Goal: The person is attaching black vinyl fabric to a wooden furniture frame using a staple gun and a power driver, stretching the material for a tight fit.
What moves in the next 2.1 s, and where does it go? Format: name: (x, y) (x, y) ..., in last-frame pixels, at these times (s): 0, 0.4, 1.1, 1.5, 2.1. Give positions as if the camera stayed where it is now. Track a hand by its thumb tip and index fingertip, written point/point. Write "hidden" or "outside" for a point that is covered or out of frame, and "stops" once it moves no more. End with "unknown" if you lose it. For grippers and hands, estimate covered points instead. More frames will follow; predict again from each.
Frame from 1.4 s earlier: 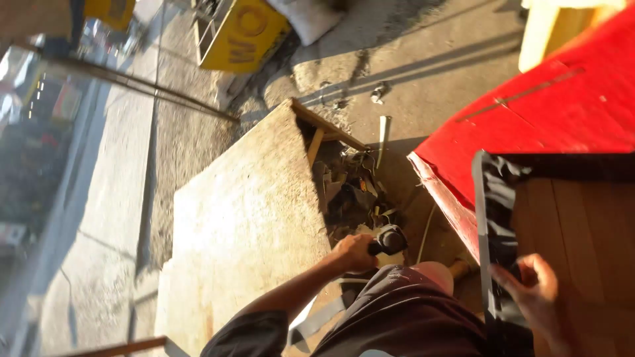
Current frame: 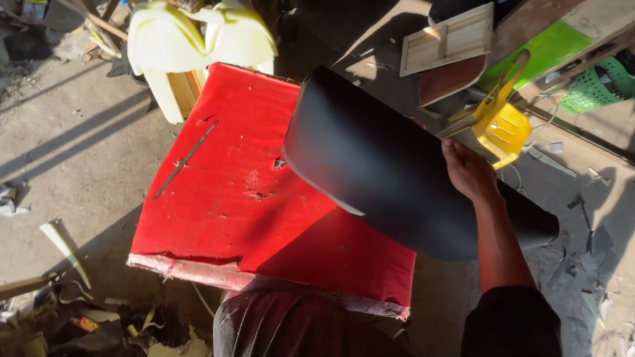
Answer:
black vinyl-covered seat panel: (402, 169) (410, 162) (400, 178) (399, 175) (364, 213)
right hand: (443, 137)/(444, 146) (423, 103)/(420, 122) (569, 259)/(546, 243) (518, 213)/(493, 224) (452, 246)/(453, 251)

